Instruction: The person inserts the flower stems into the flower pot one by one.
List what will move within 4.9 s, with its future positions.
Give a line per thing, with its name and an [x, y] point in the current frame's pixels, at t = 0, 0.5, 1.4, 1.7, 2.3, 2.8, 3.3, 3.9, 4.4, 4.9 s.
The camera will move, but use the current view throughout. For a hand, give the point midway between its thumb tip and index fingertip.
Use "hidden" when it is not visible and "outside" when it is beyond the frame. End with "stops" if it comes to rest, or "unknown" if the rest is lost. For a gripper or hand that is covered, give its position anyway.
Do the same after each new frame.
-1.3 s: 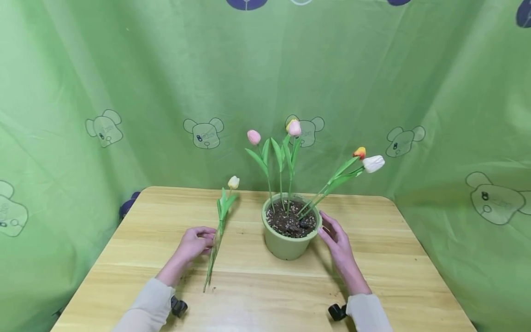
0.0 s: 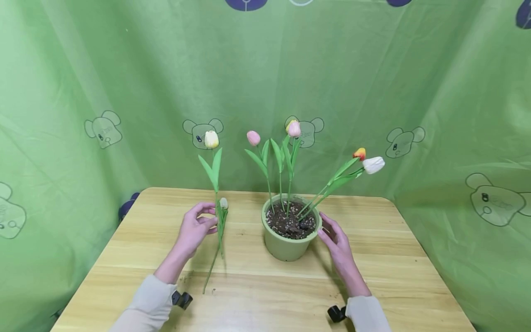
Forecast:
pale yellow tulip: [217, 195] [231, 184] [265, 169] [268, 169] [271, 173] [273, 177] [275, 184] [280, 189] [277, 183] [275, 187]
left hand: [231, 212] [245, 202] [277, 184] [281, 184] [284, 187] [285, 191] [289, 198] [292, 204] [290, 197] [289, 200]

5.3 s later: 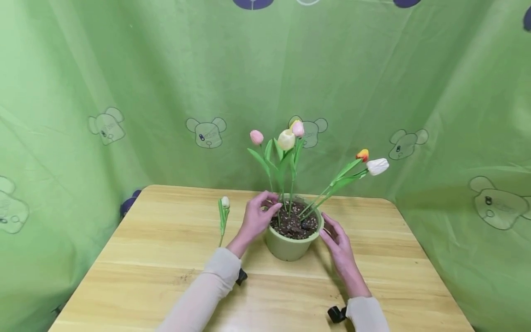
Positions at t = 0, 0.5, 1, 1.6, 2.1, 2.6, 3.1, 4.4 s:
left hand: [293, 202] [294, 205] [294, 207] [294, 206] [292, 201] [292, 201] [288, 200] [233, 226]

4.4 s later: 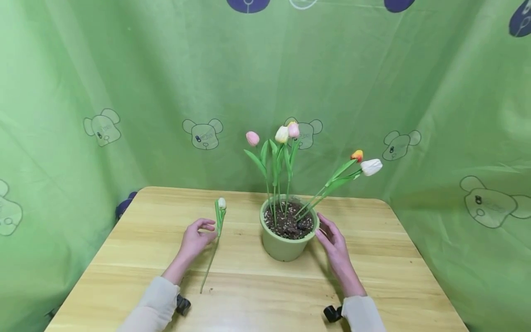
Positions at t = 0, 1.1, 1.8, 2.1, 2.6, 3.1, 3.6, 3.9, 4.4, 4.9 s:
white tulip: [217, 237] [217, 237] [208, 234] [207, 226] [212, 218] [217, 209] [228, 199] [237, 192] [258, 180] [287, 175]
left hand: [229, 227] [231, 244] [222, 237] [221, 233] [225, 227] [230, 221] [242, 213] [250, 205] [271, 195] [297, 189]

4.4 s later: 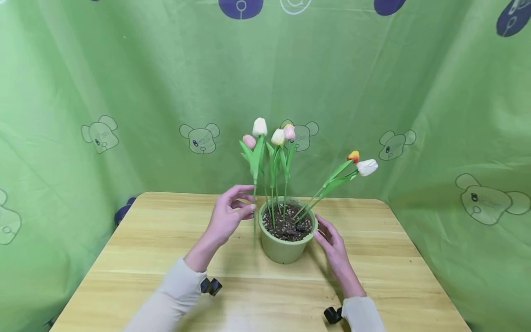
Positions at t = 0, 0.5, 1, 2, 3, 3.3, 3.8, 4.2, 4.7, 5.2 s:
white tulip: [255, 183] [283, 177] [297, 175] [297, 185] [296, 192] [299, 195] [297, 197] [300, 199] [304, 200] [305, 200]
left hand: [268, 197] [294, 190] [308, 188] [308, 194] [307, 204] [308, 205] [306, 209] [308, 212] [310, 215] [310, 216]

